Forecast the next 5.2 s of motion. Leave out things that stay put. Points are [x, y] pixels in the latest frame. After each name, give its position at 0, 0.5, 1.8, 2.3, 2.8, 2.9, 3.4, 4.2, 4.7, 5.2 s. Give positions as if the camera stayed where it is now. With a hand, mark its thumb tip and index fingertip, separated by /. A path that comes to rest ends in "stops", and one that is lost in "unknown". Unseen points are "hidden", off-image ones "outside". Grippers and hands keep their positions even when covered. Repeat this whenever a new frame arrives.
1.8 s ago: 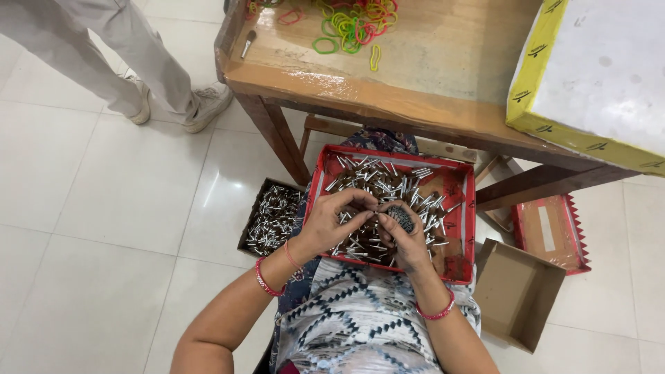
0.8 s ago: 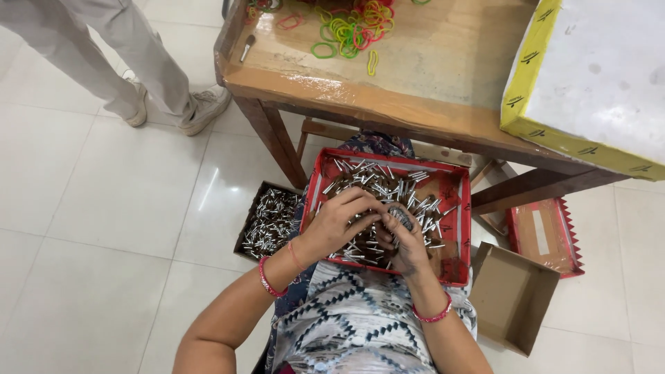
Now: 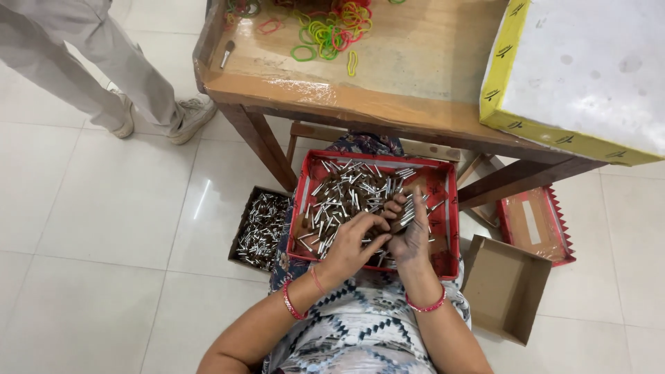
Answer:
left hand: [388, 240]/[383, 225] [383, 230]/[379, 223] [369, 183]/[384, 177] [382, 184]/[387, 176] [407, 228]/[400, 179] [408, 221]/[398, 178] [375, 184]/[388, 172] [370, 179]/[382, 171] [412, 189]/[417, 170] [414, 188]/[418, 166]
right hand: [422, 191]/[408, 195] [420, 198]/[408, 196] [422, 196]/[404, 198] [440, 196]/[407, 190] [434, 194]/[411, 191] [428, 192]/[412, 191] [426, 196]/[406, 186] [413, 197]/[394, 183] [421, 193]/[404, 174] [425, 189]/[410, 172]

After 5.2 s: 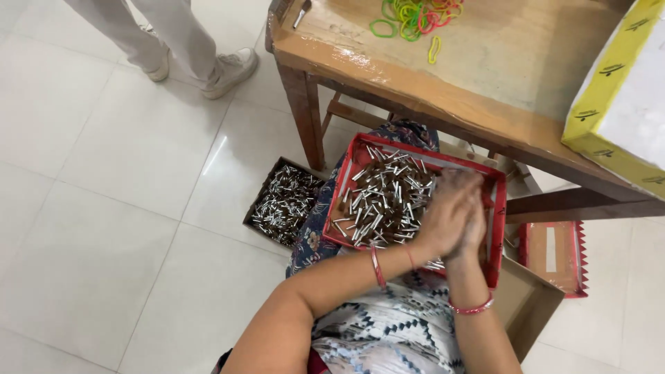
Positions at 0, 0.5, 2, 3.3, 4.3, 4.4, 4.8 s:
left hand: [470, 191]/[478, 168] [478, 195]/[483, 170] [483, 203]/[491, 179] [486, 206]/[489, 181] [483, 202]/[490, 178] stops
right hand: [477, 194]/[462, 172] [484, 196]/[468, 173] [490, 204]/[476, 179] [491, 203]/[478, 182] [492, 200]/[482, 179] [480, 202]/[468, 184] [492, 199]/[478, 176]

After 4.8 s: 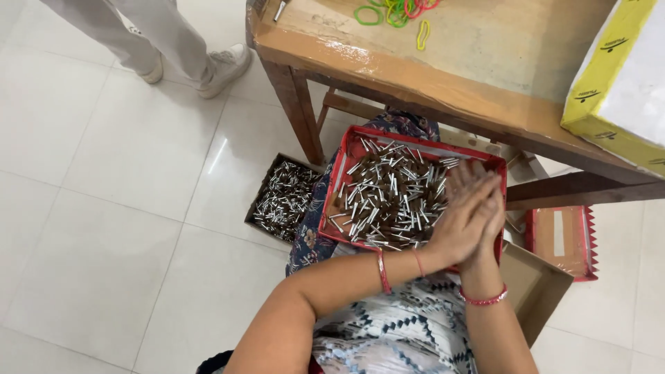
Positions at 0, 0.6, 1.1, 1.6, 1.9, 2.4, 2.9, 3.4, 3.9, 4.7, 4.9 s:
left hand: [484, 190]/[489, 165] [477, 186]/[485, 164] [480, 192]/[485, 169] [481, 191]/[489, 168] [478, 188]/[483, 167] [480, 190]/[487, 168] [476, 187]/[484, 163] [479, 190]/[486, 168] [489, 193]/[494, 173] [481, 177]/[489, 154] [483, 183]/[493, 160]
right hand: [492, 189]/[478, 165] [478, 192]/[463, 173] [479, 198]/[468, 176] [481, 197]/[470, 178] [478, 195]/[463, 176] [480, 195]/[466, 177] [474, 193]/[458, 175] [479, 195]/[465, 178] [485, 199]/[471, 180] [480, 182]/[466, 165] [484, 183]/[467, 162]

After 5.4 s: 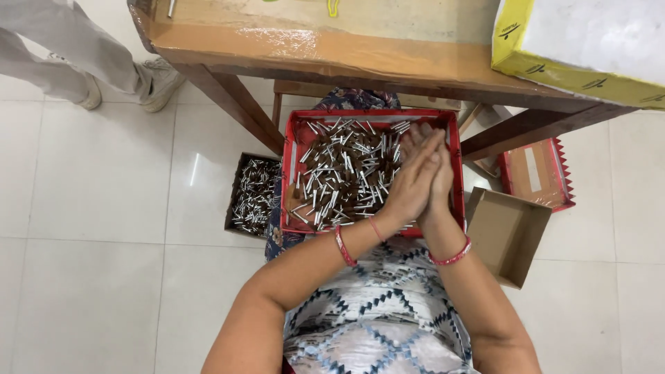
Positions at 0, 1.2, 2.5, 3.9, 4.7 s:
left hand: [428, 148]/[434, 123] [427, 153]/[429, 129] [427, 157]/[432, 135] stops
right hand: [430, 147]/[412, 127] [435, 158]/[417, 140] [432, 163]/[416, 143] [425, 156]/[411, 135] [427, 159]/[409, 143]

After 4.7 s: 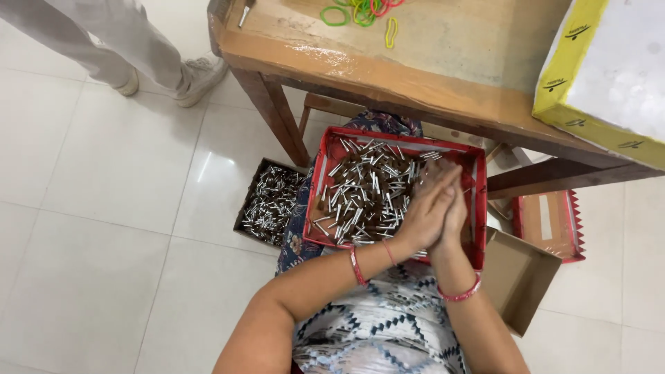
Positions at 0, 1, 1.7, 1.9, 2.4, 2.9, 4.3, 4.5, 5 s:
left hand: [446, 183]/[454, 163] [443, 183]/[447, 160] [434, 173]/[438, 148] [436, 174]/[440, 150] [439, 178]/[446, 155] [410, 175]/[437, 150] [424, 175]/[429, 152] [424, 175]/[428, 151] [428, 175]/[434, 151]
right hand: [451, 185]/[434, 167] [449, 181]/[433, 161] [440, 182]/[423, 165] [439, 181]/[425, 164] [440, 182]/[426, 167] [444, 187]/[425, 173] [433, 177]/[418, 161] [429, 179]/[412, 167] [435, 179]/[416, 167]

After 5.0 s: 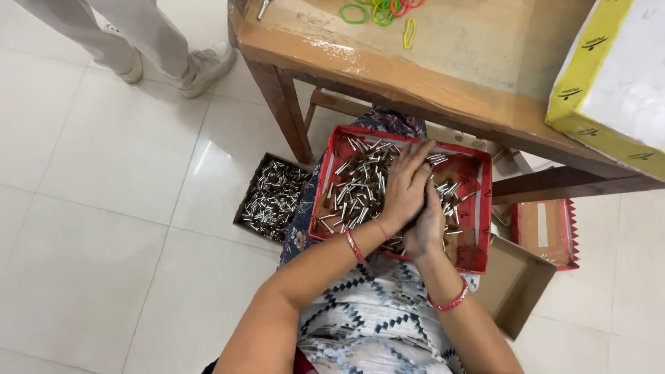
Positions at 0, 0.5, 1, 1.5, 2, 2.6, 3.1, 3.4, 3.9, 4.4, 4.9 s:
bundle of metal-ferrule brush heads: [420, 209] [423, 215] hidden hidden hidden [423, 212] [423, 211] [423, 211] [418, 201] [414, 210] [412, 221]
left hand: [433, 178]/[440, 154] [437, 183]/[444, 163] [442, 180]/[450, 161] [440, 183]/[452, 166] [437, 183]/[444, 162] [433, 183]/[440, 161] [437, 182]/[446, 160] [430, 187]/[438, 162] [407, 183]/[420, 155] [382, 201]/[393, 184] [410, 220]/[435, 193]
right hand: [439, 182]/[421, 170] [440, 187]/[424, 171] [444, 184]/[428, 167] [444, 183]/[429, 165] [445, 182]/[430, 164] [435, 184]/[422, 170] [439, 187]/[423, 170] [435, 186]/[417, 168] [432, 185]/[411, 174] [404, 205]/[409, 192] [402, 222]/[406, 197]

